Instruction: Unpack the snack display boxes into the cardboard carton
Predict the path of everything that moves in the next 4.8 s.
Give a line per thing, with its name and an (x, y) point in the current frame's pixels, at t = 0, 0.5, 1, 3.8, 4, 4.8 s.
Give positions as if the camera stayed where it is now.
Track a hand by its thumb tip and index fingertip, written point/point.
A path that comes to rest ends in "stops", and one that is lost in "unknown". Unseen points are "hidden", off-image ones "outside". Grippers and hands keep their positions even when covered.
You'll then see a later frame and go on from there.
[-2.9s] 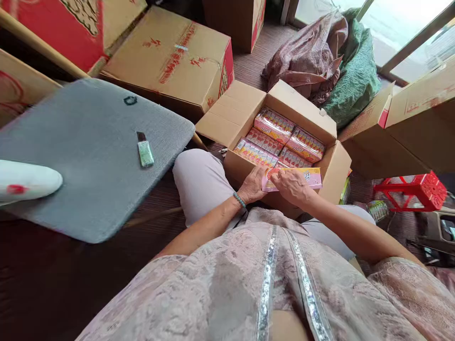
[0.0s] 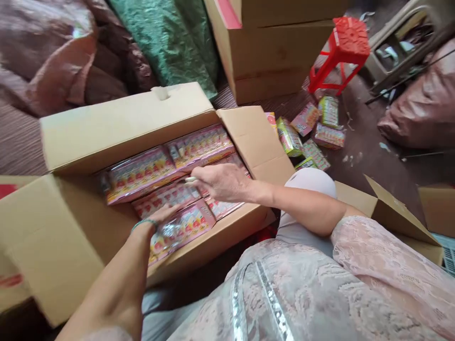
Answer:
pink and yellow snack box: hidden (173, 225) (174, 209) (353, 134) (323, 172) (323, 172)
small blade with taped handle: (191, 180) (200, 174) (217, 156) (332, 147) (253, 104) (223, 137)
right hand: (193, 183)/(200, 184) (200, 176)/(207, 179) (214, 162)/(219, 166) (342, 158)/(298, 155) (254, 104)/(240, 124) (217, 136)/(223, 147)

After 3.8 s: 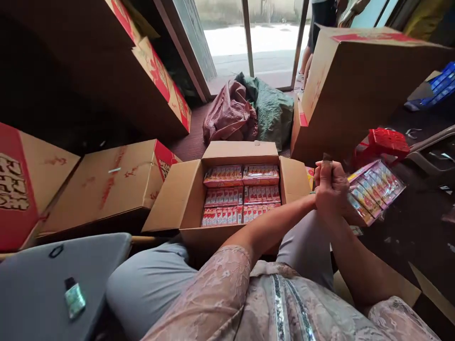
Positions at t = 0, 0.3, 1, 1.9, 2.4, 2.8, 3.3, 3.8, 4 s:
pink and yellow snack box: (375, 191) (347, 222) (347, 222) (347, 222) (347, 222) (347, 222) (347, 222) hidden hidden
pink and yellow snack box: (261, 174) (261, 174) (261, 175) (260, 207) (258, 209) (257, 212) (254, 216) (254, 221) (252, 221)
small blade with taped handle: (327, 161) (300, 147) (278, 165) (277, 164) (268, 181) (259, 196) (247, 219) hidden hidden
right hand: (328, 162)/(314, 166) (301, 146)/(292, 155) (275, 164)/(275, 171) (274, 164)/(275, 170) unknown

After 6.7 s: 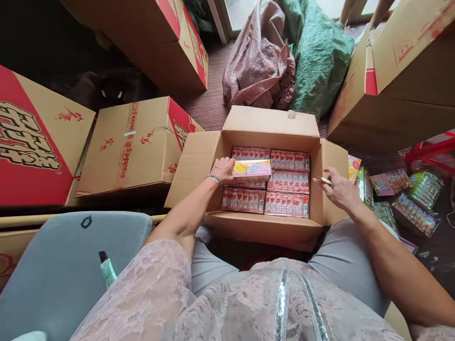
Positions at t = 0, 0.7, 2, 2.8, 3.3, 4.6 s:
pink and yellow snack box: (249, 170) (272, 210) (279, 210) (407, 203) (367, 218) (367, 218)
small blade with taped handle: (323, 180) hidden (327, 203) (371, 190) (403, 180) (311, 175)
left hand: (231, 174)/(232, 164) (254, 229)/(243, 212) (248, 231)/(248, 211) (251, 185)/(237, 175) (255, 180)/(251, 166) (260, 171)/(254, 173)
right hand: (319, 179)/(322, 172) (269, 231)/(266, 225) (312, 213)/(317, 197) (407, 220)/(442, 218) (387, 173)/(383, 172) (308, 174)/(307, 178)

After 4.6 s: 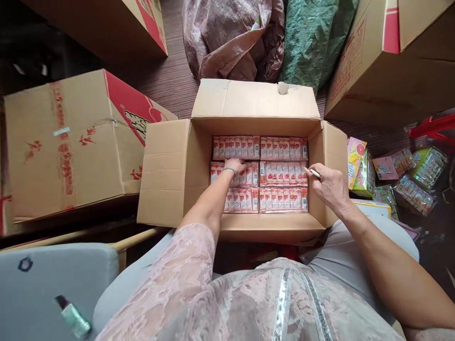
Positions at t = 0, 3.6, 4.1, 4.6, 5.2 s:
orange and pink snack box: (235, 173) hidden hidden hidden (282, 204)
small blade with taped handle: (313, 173) hidden (292, 166) (312, 173) (300, 177)

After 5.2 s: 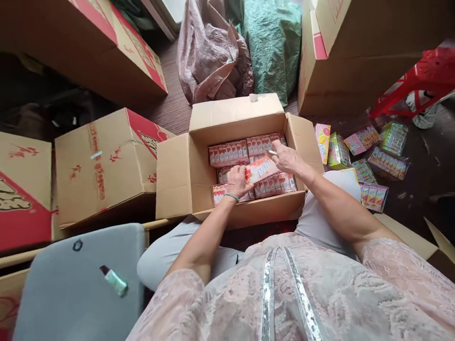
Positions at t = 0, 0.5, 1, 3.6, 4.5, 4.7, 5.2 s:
orange and pink snack box: (259, 171) (272, 171) (277, 169) (348, 144) stops
orange and pink snack box: (226, 194) (226, 194) (226, 194) (236, 192) (258, 172) (260, 175) (269, 176)
small blade with taped handle: (272, 152) hidden hidden (329, 127) (281, 148) hidden hidden
left hand: (249, 185)/(243, 169) (251, 189)/(247, 172) (250, 182)/(249, 174) (246, 178)/(241, 180) (251, 182)/(248, 169) (258, 188)/(256, 168) (254, 184)/(253, 173)
right hand: (270, 154)/(271, 150) (257, 180)/(258, 179) unknown

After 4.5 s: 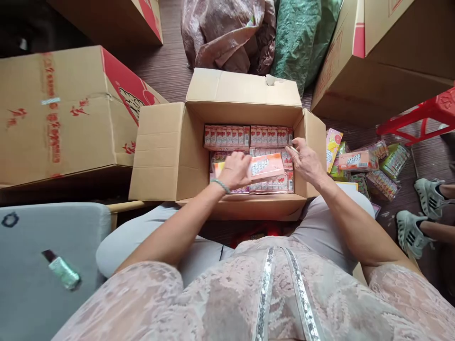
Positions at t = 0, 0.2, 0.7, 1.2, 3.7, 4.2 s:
orange and pink snack box: (257, 168) (259, 172) (264, 177) (262, 173) (369, 187) (368, 184)
right hand: (287, 149)/(288, 146) (277, 165)/(279, 166) (257, 177)/(258, 177) (269, 173)/(271, 175) (372, 197)/(377, 199) (369, 193)/(378, 196)

